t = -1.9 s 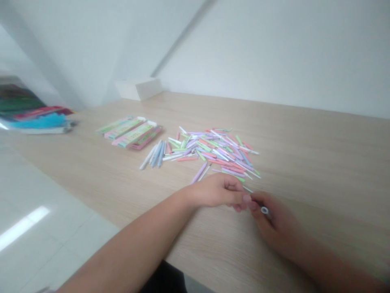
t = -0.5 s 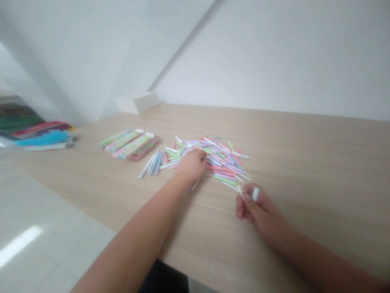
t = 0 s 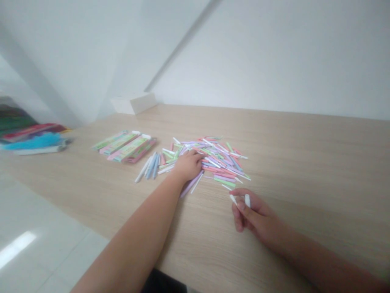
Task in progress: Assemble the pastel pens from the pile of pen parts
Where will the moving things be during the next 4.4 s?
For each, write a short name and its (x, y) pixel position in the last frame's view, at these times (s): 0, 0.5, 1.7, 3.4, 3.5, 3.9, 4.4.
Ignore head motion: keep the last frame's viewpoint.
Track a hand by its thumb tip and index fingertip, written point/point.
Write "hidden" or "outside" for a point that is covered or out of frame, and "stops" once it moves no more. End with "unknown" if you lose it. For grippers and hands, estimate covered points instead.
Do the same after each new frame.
white tapered pen barrel: (233, 199) (231, 206) hidden (259, 202) (260, 207) (257, 188) (264, 173)
white pen cap: (247, 200) (244, 203) hidden (269, 196) (269, 199) (269, 186) (275, 177)
left hand: (201, 160)/(206, 156) (197, 158)/(203, 155) (201, 151)/(200, 152) (197, 147)/(198, 146) (197, 147)/(199, 146) (198, 144)/(199, 142) (205, 145)/(209, 138)
right hand: (237, 200)/(229, 193) (235, 206)/(227, 205) unknown

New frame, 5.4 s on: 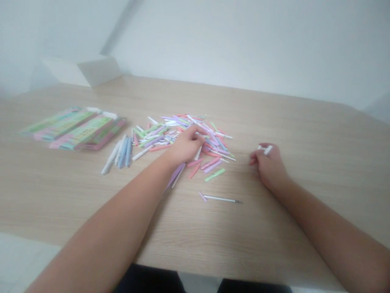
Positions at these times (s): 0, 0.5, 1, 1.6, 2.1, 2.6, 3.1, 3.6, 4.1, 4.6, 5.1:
white tapered pen barrel: (261, 147) (229, 141) (226, 139) (226, 140) (228, 139) (234, 150) (239, 159) (243, 161) (241, 159) (245, 159) (255, 156)
white pen cap: (268, 150) (235, 143) (233, 141) (232, 141) (234, 141) (248, 151) (257, 169) (261, 173) (260, 171) (257, 169) (269, 160)
white rear pen tube: (199, 152) (204, 151) hidden hidden hidden (217, 147) (226, 155) (229, 154) (232, 156) (233, 156) (241, 157)
left hand: (205, 140)/(206, 134) (206, 138)/(206, 134) (185, 139)/(188, 140) (200, 150)/(201, 150) (198, 136)/(207, 126) (214, 139)/(212, 138) (225, 147)/(225, 149) (225, 146)/(225, 149) (227, 149)/(227, 152) (227, 150)/(229, 152) (221, 145)/(226, 147)
right hand: (256, 150)/(262, 145) (226, 144)/(229, 139) (223, 141)/(227, 138) (222, 141)/(226, 138) (224, 140)/(229, 138) (232, 151)/(240, 147) (238, 164)/(240, 159) (240, 162)/(237, 156) (242, 164)/(239, 155) (241, 164)/(239, 153) (252, 154)/(249, 150)

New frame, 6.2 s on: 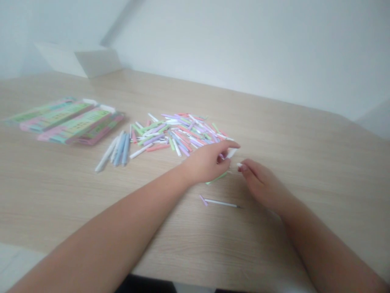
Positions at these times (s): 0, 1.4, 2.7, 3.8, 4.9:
white tapered pen barrel: (240, 166) (244, 199) (260, 174) (261, 175) (252, 167)
white rear pen tube: (232, 152) (230, 153) (225, 160) (222, 162) (226, 165)
thin white ink refill: (223, 203) (224, 203) (241, 171) stops
left hand: (227, 161)/(238, 147) (225, 161)/(236, 147) (222, 162)/(225, 159) (220, 162)/(224, 160) (222, 166)/(226, 164)
right hand: (241, 166)/(242, 176) (241, 205)/(241, 208) (252, 180)/(260, 186) (253, 181)/(261, 188) (246, 173)/(248, 173)

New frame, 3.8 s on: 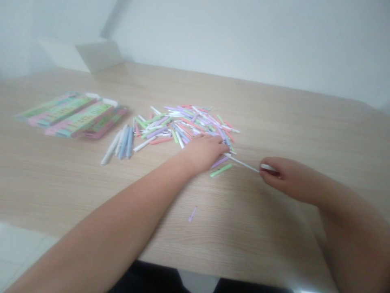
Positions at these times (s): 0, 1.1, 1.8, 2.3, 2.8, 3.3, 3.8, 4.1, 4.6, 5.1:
white tapered pen barrel: (268, 168) (259, 159) (208, 228) (215, 166) (246, 151) (269, 148) (265, 150) (260, 152) (250, 156) (249, 157)
white pen cap: hidden (265, 170) hidden hidden hidden hidden (276, 160) (273, 161) (264, 164) (261, 164)
white rear pen tube: (227, 155) (231, 158) (227, 126) (225, 124) (228, 142) (225, 144) (224, 145) (223, 148) (227, 153) (232, 154)
thin white ink refill: (246, 164) (244, 162) (235, 111) (233, 107) (245, 140) (242, 144) (239, 146) (238, 149) (236, 154) hidden
left hand: (224, 154)/(229, 153) (226, 159)/(231, 156) (224, 135)/(228, 130) (221, 133)/(226, 126) (220, 144)/(231, 145) (218, 145)/(227, 146) (217, 146)/(225, 147) (215, 148)/(225, 148) (220, 153)/(231, 151) (227, 155)/(232, 156)
right hand: (259, 174)/(268, 180) (252, 166)/(254, 165) (205, 223)/(198, 223) (218, 166)/(216, 157) (247, 154)/(238, 147) (263, 149)/(263, 147) (259, 153)/(259, 149) (254, 156)/(252, 152) (246, 158)/(242, 155) (244, 158)/(241, 156)

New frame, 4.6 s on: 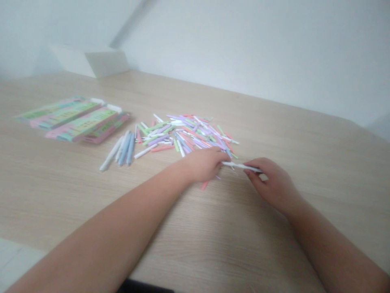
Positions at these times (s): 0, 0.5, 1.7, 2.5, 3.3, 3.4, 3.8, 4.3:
white tapered pen barrel: (250, 168) (249, 169) (246, 174) (258, 168) (252, 172) (252, 168) (243, 170) (243, 169)
white rear pen tube: (227, 164) (232, 165) (228, 168) (219, 157) stops
left hand: (221, 163)/(231, 162) (228, 166)/(232, 167) (234, 171)/(229, 169) (226, 159)/(221, 162) (222, 161)/(217, 160) stops
right hand: (246, 170)/(242, 167) (244, 170)/(241, 167) (243, 172)/(241, 168) (245, 169)/(245, 165) (252, 172)/(247, 172) (252, 170)/(247, 168) (238, 171)/(234, 172) (239, 170)/(238, 174)

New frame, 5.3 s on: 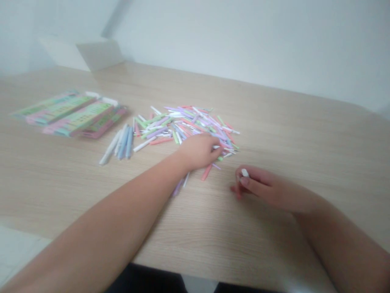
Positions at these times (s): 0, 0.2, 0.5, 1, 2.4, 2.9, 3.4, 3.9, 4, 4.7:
white tapered pen barrel: (245, 173) (245, 166) (246, 162) (251, 160) (256, 159) (248, 170) (224, 169) (227, 169) stops
thin white ink refill: (230, 150) (230, 146) (232, 148) (231, 155) (233, 160) (235, 149) (237, 145) (237, 147) (240, 150) (240, 154)
left hand: (222, 148)/(217, 149) (222, 143)/(216, 146) (223, 147)/(218, 148) (222, 152)/(221, 150) (224, 156)/(225, 153) (226, 148)/(222, 151) (226, 144)/(221, 150) (228, 146)/(224, 151) (230, 148)/(225, 153) (232, 154)/(231, 158)
right hand: (242, 180)/(242, 193) (238, 170)/(236, 179) (238, 164)/(239, 174) (243, 163)/(245, 168) (245, 161)/(246, 162) (241, 172)/(248, 178) (221, 171)/(219, 150) (228, 163)/(235, 147) (232, 160)/(237, 146) (241, 155)/(235, 151)

